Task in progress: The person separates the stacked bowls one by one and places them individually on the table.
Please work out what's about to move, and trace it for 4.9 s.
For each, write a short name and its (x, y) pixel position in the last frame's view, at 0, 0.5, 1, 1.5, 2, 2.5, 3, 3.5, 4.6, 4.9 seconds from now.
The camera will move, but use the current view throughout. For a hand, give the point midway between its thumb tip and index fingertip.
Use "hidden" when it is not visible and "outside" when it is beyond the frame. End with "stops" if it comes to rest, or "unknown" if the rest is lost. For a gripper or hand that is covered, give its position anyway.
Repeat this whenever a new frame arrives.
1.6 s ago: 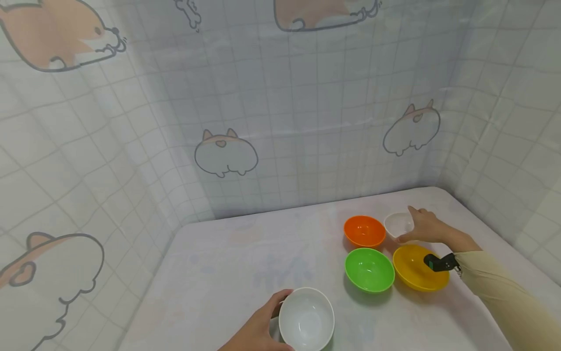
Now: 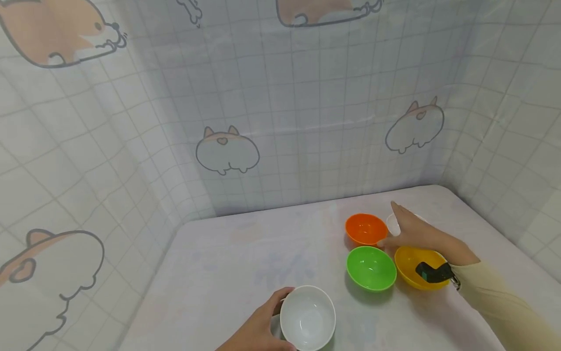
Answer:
white plastic bowl: (308, 318) (308, 318) (308, 318) (308, 318) (308, 318) (308, 318) (307, 317) (307, 317) (329, 286) (346, 281)
right hand: (381, 224) (357, 238) (335, 259) (317, 286) (312, 308) (306, 314) (304, 315) (304, 315) (328, 289) (346, 285)

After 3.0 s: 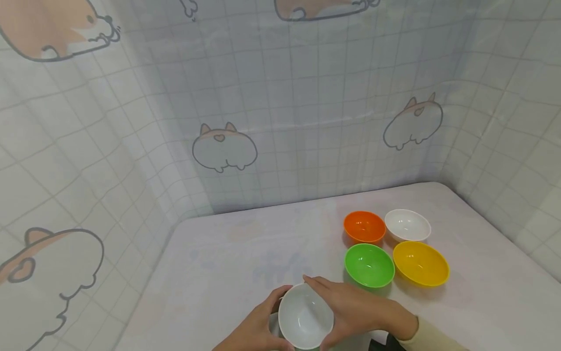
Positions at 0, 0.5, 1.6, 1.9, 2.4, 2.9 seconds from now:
white plastic bowl: (306, 316) (306, 315) (328, 284) (345, 279) (383, 283) hidden
right hand: (302, 313) (303, 313) (327, 287) (345, 283) (381, 287) unknown

